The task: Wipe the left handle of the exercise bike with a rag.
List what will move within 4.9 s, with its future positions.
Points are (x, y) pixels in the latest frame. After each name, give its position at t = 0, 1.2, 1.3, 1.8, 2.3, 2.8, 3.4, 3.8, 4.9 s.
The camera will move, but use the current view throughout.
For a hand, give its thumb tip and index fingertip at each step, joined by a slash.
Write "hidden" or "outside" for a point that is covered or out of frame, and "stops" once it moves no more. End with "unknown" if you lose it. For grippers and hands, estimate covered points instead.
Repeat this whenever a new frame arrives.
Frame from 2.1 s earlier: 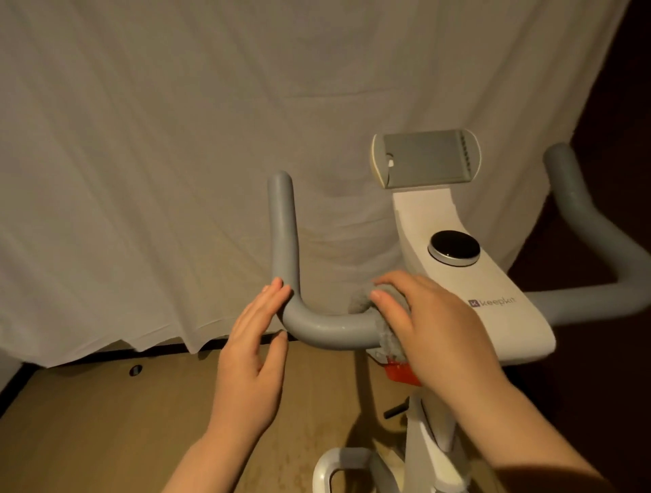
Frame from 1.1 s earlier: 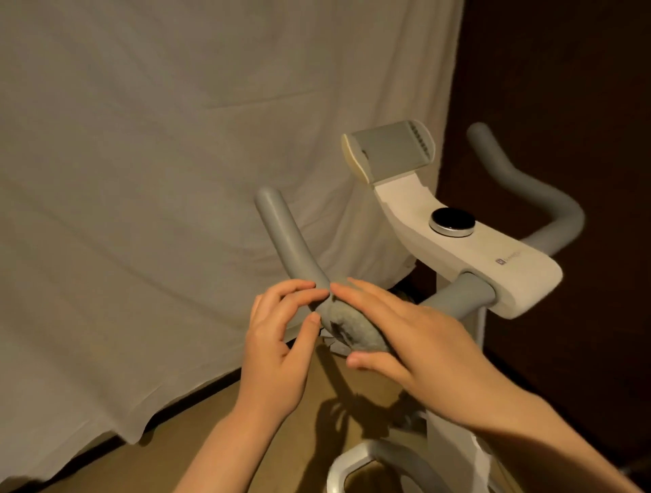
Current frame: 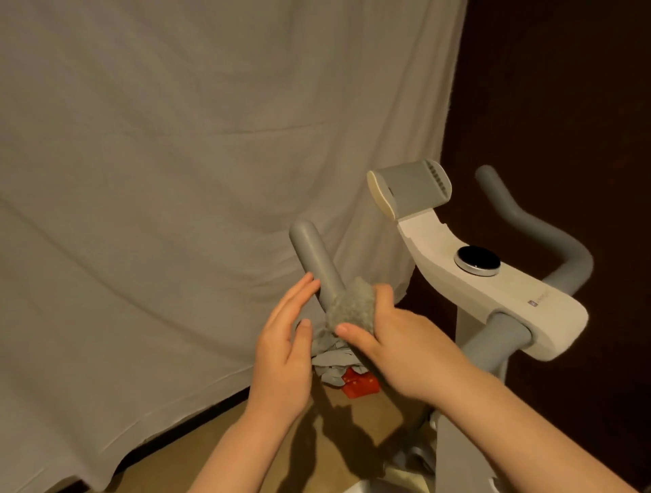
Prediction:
small gray rag: (355, 307) (321, 237) (322, 238) (312, 235) (334, 260) (306, 265) (300, 290) (320, 342) (352, 313)
left hand: (307, 315)/(321, 278) (308, 305)/(301, 258) (306, 308)/(301, 262) (305, 303)/(303, 260) (339, 315)/(323, 282) (349, 319)/(338, 292) (379, 340)/(351, 316) (394, 369)/(373, 343) (342, 324)/(354, 292)
right hand: (331, 323)/(355, 297) (310, 248)/(308, 243) (304, 234)/(304, 244) (289, 233)/(302, 218) (314, 273)/(319, 256) (305, 278)/(291, 261) (302, 309)/(292, 280) (311, 370)/(324, 336) (368, 335)/(346, 324)

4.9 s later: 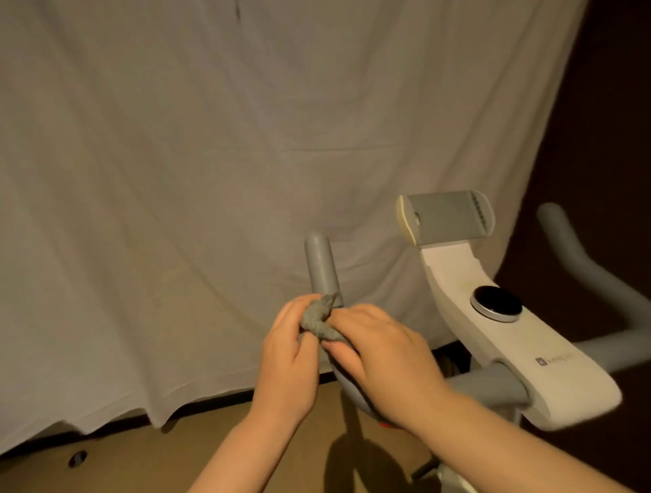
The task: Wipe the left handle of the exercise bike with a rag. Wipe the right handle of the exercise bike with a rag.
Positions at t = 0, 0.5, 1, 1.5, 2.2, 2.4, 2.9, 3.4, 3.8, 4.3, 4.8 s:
small gray rag: (322, 318) (324, 319) (418, 378) (500, 383) (557, 360) (553, 354) (551, 347) (571, 373) (551, 350) (544, 311) (493, 299)
left hand: (317, 327)/(335, 302) (312, 327)/(331, 296) (368, 367)/(392, 364) (462, 377)/(489, 366) (526, 354)/(531, 336) (525, 360)/(523, 343) (523, 364)/(515, 340) (518, 369)/(514, 336) (535, 379)/(539, 335) (527, 357)/(496, 286) (524, 356)/(497, 291)
right hand: (326, 339)/(319, 328) (318, 330)/(331, 312) (399, 378)/(418, 358) (485, 395)/(502, 364) (557, 369)/(553, 333) (555, 365)/(535, 325) (559, 360)/(529, 342) (576, 379)/(568, 359) (551, 356)/(540, 331) (531, 295)/(524, 291) (495, 298)/(478, 285)

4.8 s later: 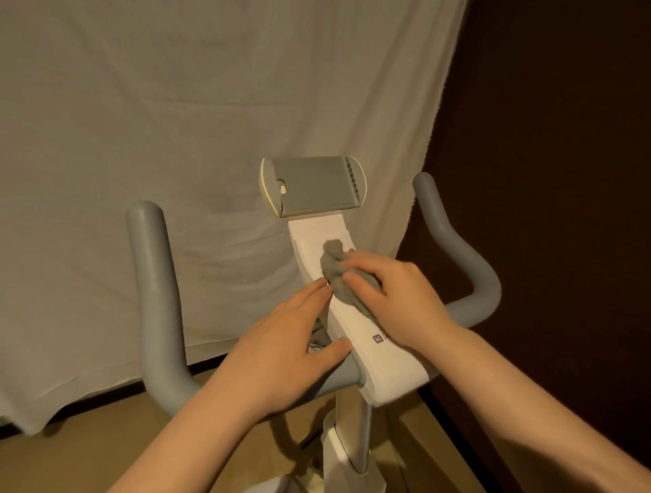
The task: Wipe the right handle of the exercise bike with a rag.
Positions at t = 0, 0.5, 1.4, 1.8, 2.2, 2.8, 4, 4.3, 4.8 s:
small gray rag: (345, 274) (325, 270) (379, 342) (383, 353) (386, 349) (367, 341) (373, 310) (391, 323) (424, 348)
left hand: (357, 335)/(344, 267) (345, 324)/(331, 277) (352, 357)/(362, 336) (344, 361)/(365, 348) (344, 360)/(359, 357) (338, 355)/(346, 352) (355, 350)/(350, 349) (358, 350)/(347, 356) (367, 347)/(359, 344)
right hand: (345, 274)/(333, 260) (330, 264)/(316, 256) (392, 353)/(372, 320) (358, 357)/(375, 334) (366, 358)/(376, 337) (353, 346)/(352, 327) (370, 316)/(361, 307) (379, 340)/(370, 317) (414, 350)/(419, 325)

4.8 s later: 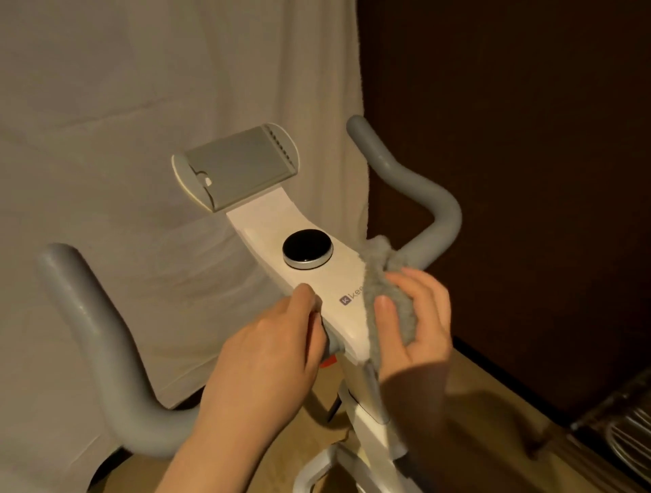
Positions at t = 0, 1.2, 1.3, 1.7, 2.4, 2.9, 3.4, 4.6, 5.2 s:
small gray rag: (389, 295) (329, 295) (333, 284) (324, 297) (292, 245) (276, 232) (281, 219) (345, 300) (349, 305)
left hand: (329, 315)/(323, 315) (318, 305)/(308, 291) (314, 295)/(308, 280) (297, 268)/(295, 260) (295, 276)/(293, 246) (287, 269)/(281, 231) (287, 272)/(275, 230) (330, 320)/(341, 300) (327, 327)/(336, 297)
right hand: (380, 301)/(377, 274) (327, 322)/(306, 289) (338, 295)/(320, 269) (328, 310)/(301, 290) (296, 253)/(277, 240) (272, 234)/(263, 230) (277, 219)/(271, 220) (334, 313)/(340, 273) (350, 305)/(357, 274)

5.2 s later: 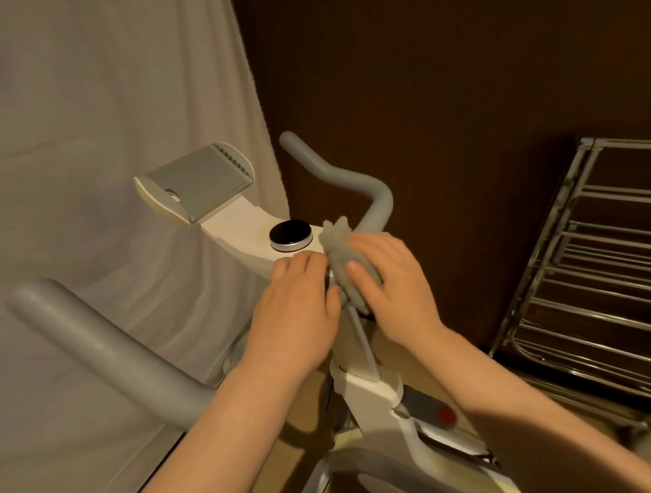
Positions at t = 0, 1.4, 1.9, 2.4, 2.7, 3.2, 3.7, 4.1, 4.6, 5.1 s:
small gray rag: (347, 260) (360, 245) (314, 269) (312, 296) (304, 310) (282, 336) (321, 322) (342, 323) (292, 293) (256, 339)
left hand: (341, 276)/(337, 255) (301, 284)/(304, 281) (291, 324)/(294, 343) (293, 359)/(265, 359) (271, 377)/(258, 354) (247, 386)/(268, 373) (243, 397)/(259, 371) (244, 396)/(261, 376) (245, 391)/(260, 375) (204, 416)/(214, 374)
right hand: (350, 257)/(344, 238) (359, 253)/(347, 227) (325, 283)/(301, 281) (312, 296)/(286, 289) (290, 314)/(274, 301) (277, 336)/(262, 307) (307, 326)/(339, 293) (336, 316)/(344, 304) (285, 309)/(285, 290) (251, 327)/(261, 324)

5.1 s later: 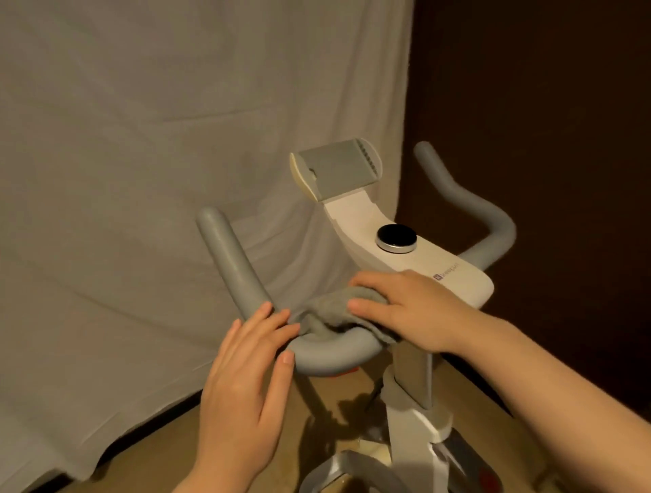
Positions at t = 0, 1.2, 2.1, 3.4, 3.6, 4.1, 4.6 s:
small gray rag: (341, 311) (282, 332) (226, 250) (264, 313) (257, 314) (316, 348) (339, 340)
left hand: (288, 348)/(303, 322) (271, 337)/(266, 306) (248, 282)/(214, 244) (255, 333)/(249, 299) (269, 353)/(259, 322) (285, 375)/(296, 356) (315, 355)/(325, 331)
right hand: (342, 299)/(347, 302) (277, 338)/(253, 303) (219, 255)/(218, 240) (254, 327)/(254, 311) (251, 333)/(228, 291) (315, 345)/(301, 329) (328, 337)/(328, 317)

